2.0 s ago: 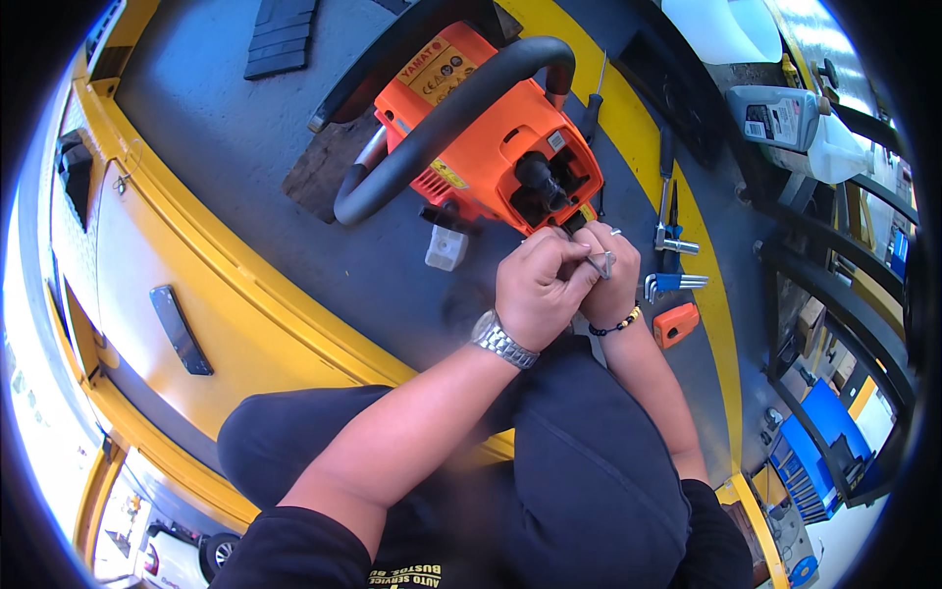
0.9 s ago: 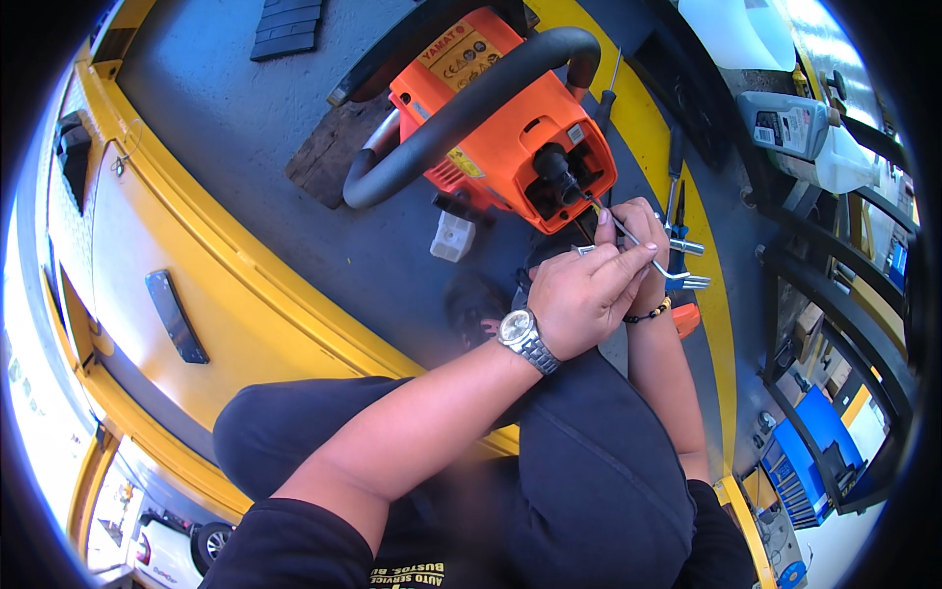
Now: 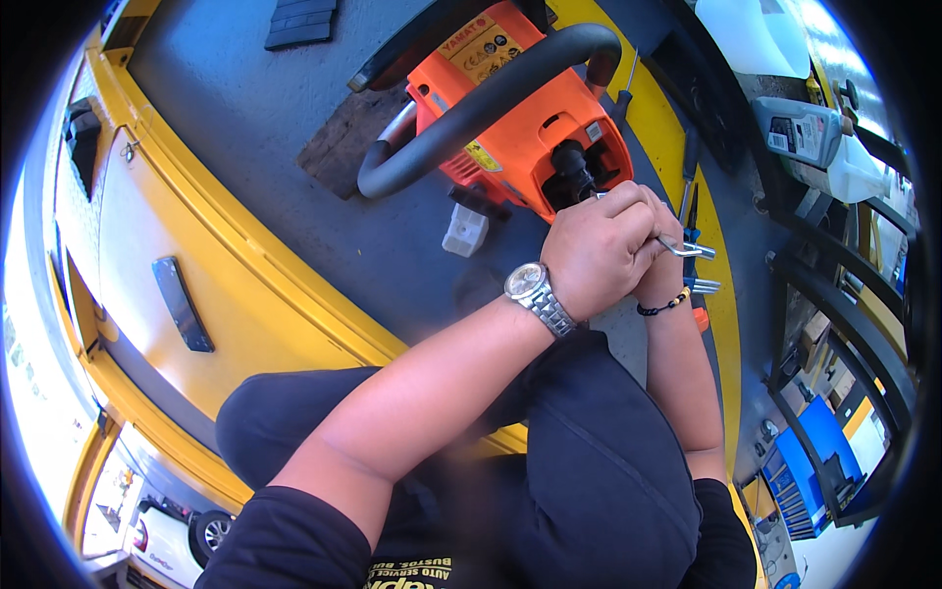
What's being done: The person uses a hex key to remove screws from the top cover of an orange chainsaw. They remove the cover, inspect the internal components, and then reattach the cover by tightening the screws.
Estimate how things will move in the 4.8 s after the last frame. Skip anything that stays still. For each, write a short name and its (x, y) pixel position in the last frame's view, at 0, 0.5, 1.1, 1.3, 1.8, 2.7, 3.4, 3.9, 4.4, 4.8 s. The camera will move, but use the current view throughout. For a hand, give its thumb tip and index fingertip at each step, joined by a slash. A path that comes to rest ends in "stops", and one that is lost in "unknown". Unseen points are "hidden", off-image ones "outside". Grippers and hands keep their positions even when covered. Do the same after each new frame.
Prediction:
silver L-shaped hex key: (665, 243) (645, 230) (674, 257) (678, 254) (681, 258) (596, 228) (623, 269) (598, 266) (643, 267) (636, 264)
left hand: (656, 246)/(651, 232) (656, 274)/(676, 249) (662, 269)/(674, 244) (656, 273)/(670, 252) (661, 275)/(672, 254) (656, 296)/(667, 266) (629, 302)/(639, 277) (602, 312)/(622, 271) (588, 269)/(642, 244) (636, 284)/(615, 274)
right hand: (604, 218)/(619, 210) (616, 211)/(638, 225) (622, 218)/(644, 230) (619, 206)/(643, 225) (623, 211)/(640, 221) (601, 222)/(621, 248) (588, 248)/(608, 250) (561, 232)/(577, 238) (553, 236)/(561, 219) (555, 232)/(563, 215)

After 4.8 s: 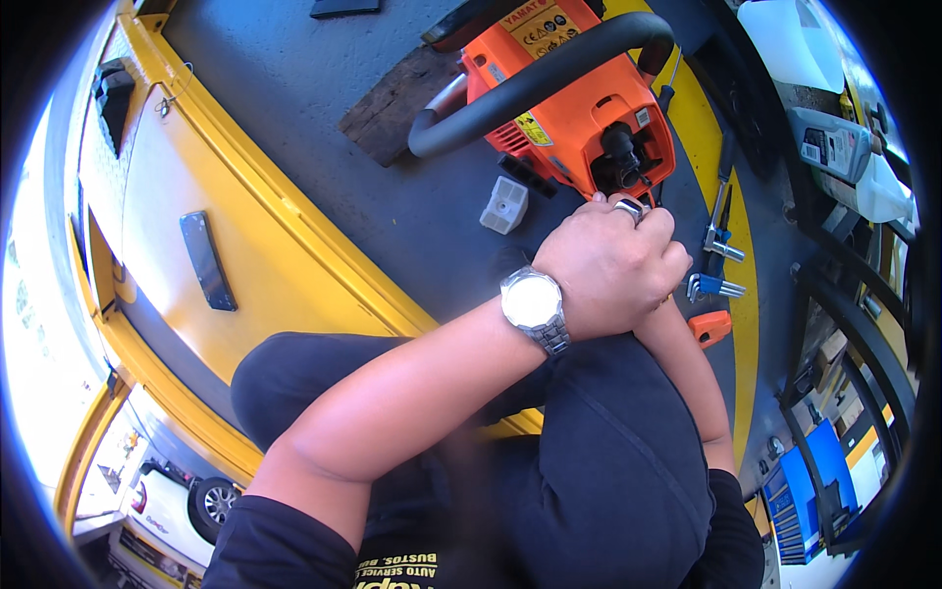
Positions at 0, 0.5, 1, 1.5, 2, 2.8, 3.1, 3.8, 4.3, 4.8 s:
silver L-shaped hex key: (667, 251) (658, 247) (651, 220) (582, 265) (567, 217) (576, 269) (575, 263) (574, 249) (597, 248) (597, 253)
left hand: (668, 268)/(648, 256) (657, 255)/(627, 244) (657, 219)/(632, 228) (593, 265)/(614, 266) (605, 232)/(571, 233) (600, 311)/(606, 260) (639, 225)/(646, 205) (605, 280)/(626, 247) (644, 243)/(643, 246) (658, 230)/(612, 244)
right hand: (590, 214)/(598, 199) (579, 218)/(588, 205) (580, 216)/(587, 207) (561, 218)/(576, 211) (561, 201)/(574, 202) (561, 218)/(577, 212) (569, 208)/(579, 211) (561, 213)/(570, 207) (559, 216)/(577, 207) (564, 217)/(579, 208)

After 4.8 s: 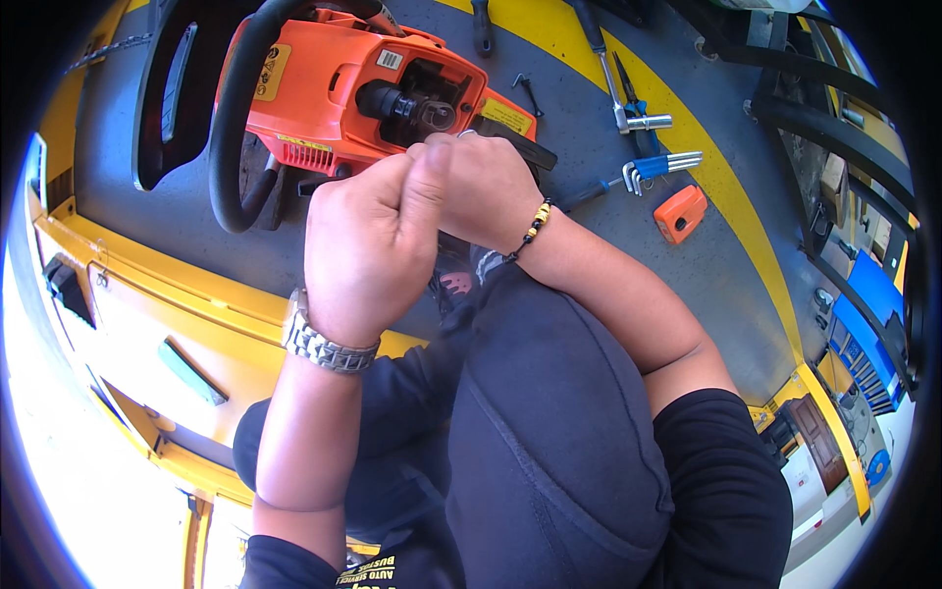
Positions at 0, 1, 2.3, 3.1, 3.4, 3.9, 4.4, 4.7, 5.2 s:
silver L-shaped hex key: (446, 212) (455, 222) (457, 224) (492, 202) (500, 189) (507, 178) (509, 179) (496, 174) (572, 82)
left hand: (457, 158)/(438, 198) (471, 253)/(476, 198) (455, 231)/(466, 193) (506, 240)/(471, 164) (467, 211)/(475, 171) (488, 187)/(469, 151) (484, 190)/(466, 170) (499, 202)/(469, 162) (505, 232)/(488, 193)
right hand: (417, 190)/(428, 172) (409, 181)/(437, 173) (421, 188)/(438, 177) (430, 170)/(452, 166) (440, 174)/(456, 162) (452, 169)/(467, 161) (460, 175)/(474, 165) (456, 169)/(470, 160) (511, 58)/(540, 89)

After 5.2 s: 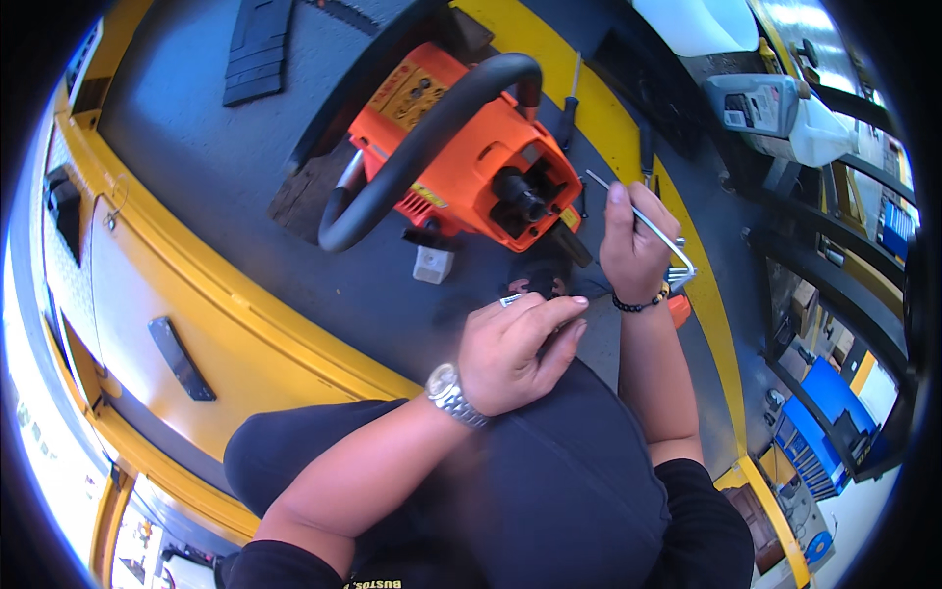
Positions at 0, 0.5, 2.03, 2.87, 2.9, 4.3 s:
silver L-shaped hex key: (646, 221) (599, 185) (592, 174) (615, 150) (596, 191) (573, 156)
left hand: (572, 325)/(580, 297) (538, 300)/(551, 280) (590, 175)/(566, 177) (617, 157)/(595, 163) (618, 160)/(602, 166) (615, 169)/(588, 160)
right hand: (611, 186)/(619, 216) (565, 157)/(578, 183) (545, 151)/(556, 162) (535, 174)/(553, 168) (536, 175)/(554, 168) (553, 158)/(553, 153)

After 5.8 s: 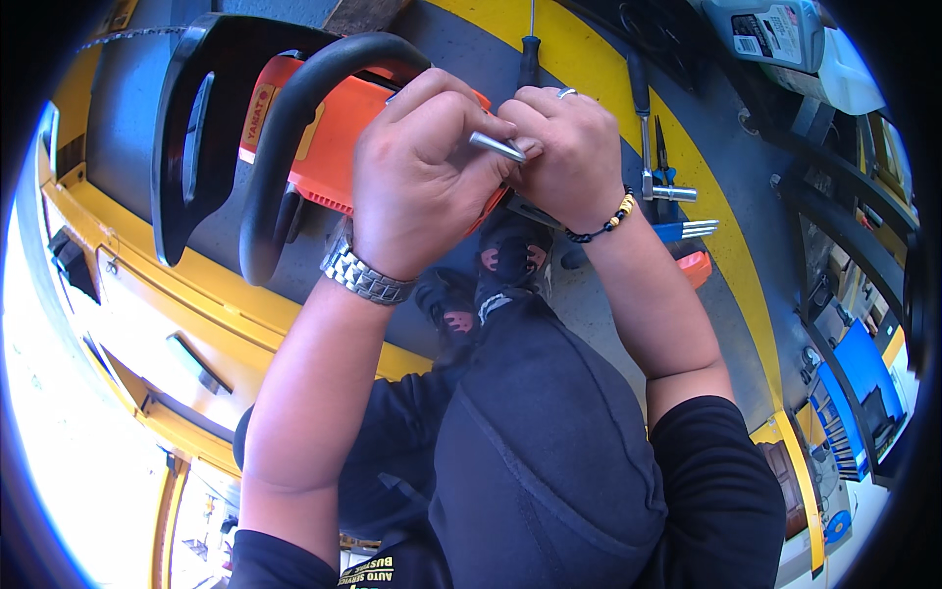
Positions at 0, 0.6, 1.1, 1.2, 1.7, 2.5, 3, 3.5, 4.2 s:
silver L-shaped hex key: (495, 146) (518, 168) (556, 185) (552, 162) (543, 172) (526, 204) (276, 232) hidden hidden
orange chainsaw: (336, 140) (336, 140) (336, 140) (336, 140) (336, 140) (371, 146) (367, 117) stops
left hand: (504, 148)/(501, 128) (500, 163)/(503, 140) (509, 174)/(538, 146) (507, 163)/(528, 133) (351, 315)/(347, 307) (283, 219)/(284, 182) (301, 283)/(233, 253) (305, 272)/(256, 233) (328, 284)/(265, 201)
right hand: (492, 141)/(510, 132) (487, 145)/(509, 135) (500, 138)/(510, 122) (500, 137)/(515, 125) (500, 132)/(526, 138) (488, 212)/(490, 163) (281, 218)/(259, 198) (288, 209)/(286, 179) (269, 178)/(257, 154)

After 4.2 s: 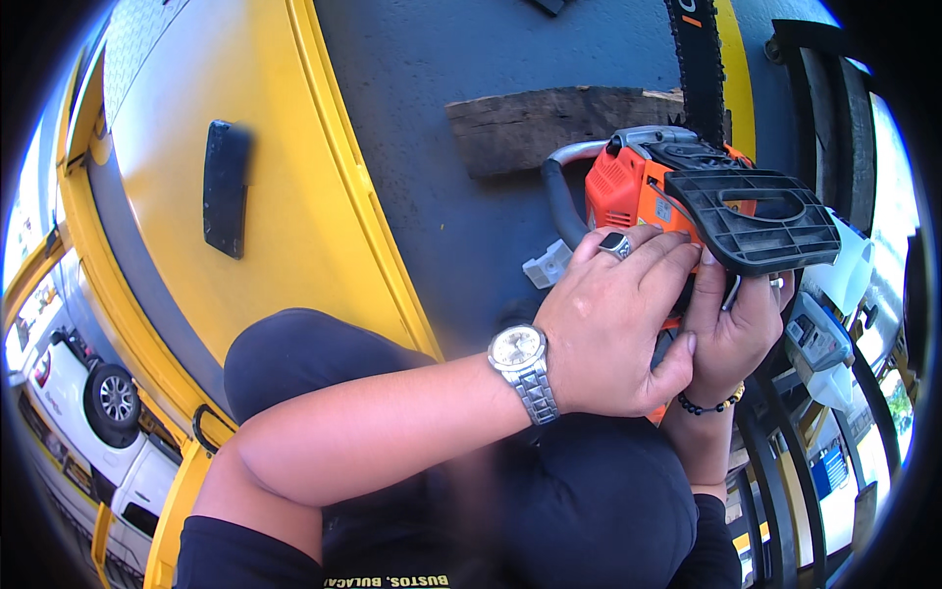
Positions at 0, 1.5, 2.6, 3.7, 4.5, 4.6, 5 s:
silver L-shaped hex key: hidden (678, 231) (678, 237) (706, 251) (720, 266) stops
left hand: (675, 342)/(692, 246) (656, 275)/(676, 235) (658, 283)/(679, 229) (663, 285)/(674, 227) (680, 319)/(720, 269) (678, 318)/(714, 271) (686, 314)/(712, 275)
right hand: (712, 246)/(720, 221) (696, 250)/(733, 259) (646, 306)/(701, 254) (707, 281)/(723, 263) (504, 573)/outside outside (738, 283)/(761, 262)

